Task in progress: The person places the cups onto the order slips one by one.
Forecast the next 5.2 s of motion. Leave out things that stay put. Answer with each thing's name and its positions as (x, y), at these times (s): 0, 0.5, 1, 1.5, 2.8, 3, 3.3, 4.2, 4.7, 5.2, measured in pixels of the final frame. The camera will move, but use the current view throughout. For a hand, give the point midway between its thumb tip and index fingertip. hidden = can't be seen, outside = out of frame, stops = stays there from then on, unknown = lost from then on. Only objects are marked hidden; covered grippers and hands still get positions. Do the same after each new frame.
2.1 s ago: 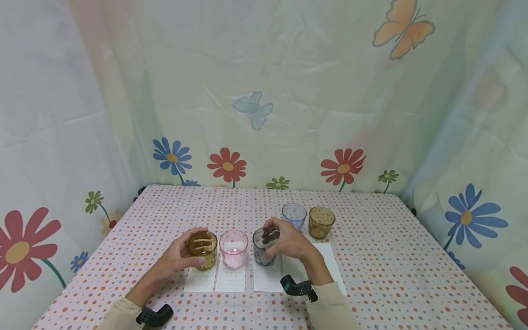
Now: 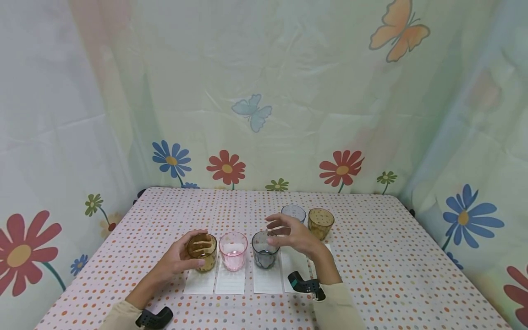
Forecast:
right hand: (278, 231) (284, 220) (296, 210) (306, 207) (307, 205) (305, 205) (304, 205) (303, 207) (302, 207) (298, 209)

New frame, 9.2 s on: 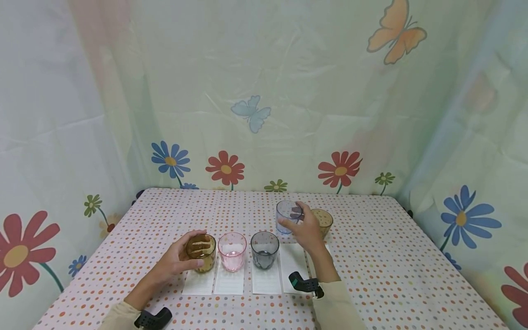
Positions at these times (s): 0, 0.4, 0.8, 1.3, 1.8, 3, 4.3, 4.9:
blue translucent cup: (288, 216) (291, 215) (292, 214) (295, 213) (294, 219) (295, 226) (294, 242) (294, 249)
right hand: (300, 209) (303, 208) (304, 207) (307, 207) (305, 214) (305, 223) (304, 238) (306, 245)

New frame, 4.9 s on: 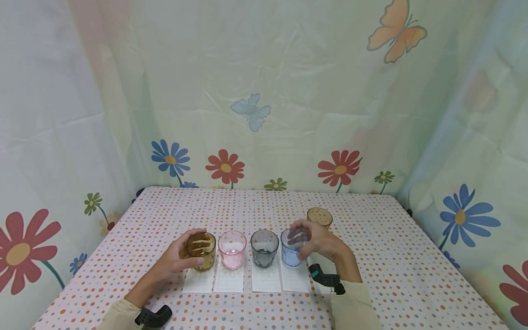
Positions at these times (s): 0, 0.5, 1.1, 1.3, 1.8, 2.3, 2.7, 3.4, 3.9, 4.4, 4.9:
right hand: (306, 244) (307, 246) (306, 246) (306, 240) (314, 218) (320, 214) (333, 210) (342, 215) (340, 215) (335, 215) (335, 215)

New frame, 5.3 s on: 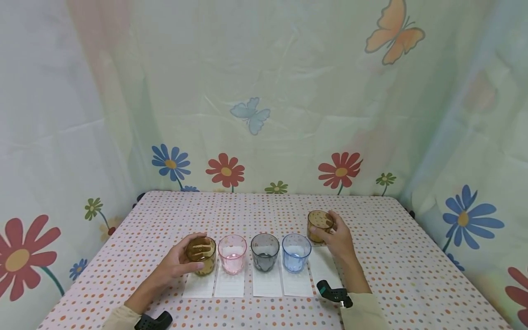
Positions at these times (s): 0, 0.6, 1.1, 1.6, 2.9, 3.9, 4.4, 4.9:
amber translucent cup: (319, 226) (320, 226) (319, 226) (321, 226) (325, 227) (326, 242) (326, 249) (325, 251)
right hand: (333, 219) (332, 218) (332, 219) (334, 218) (337, 218) (337, 236) (337, 245) (338, 249)

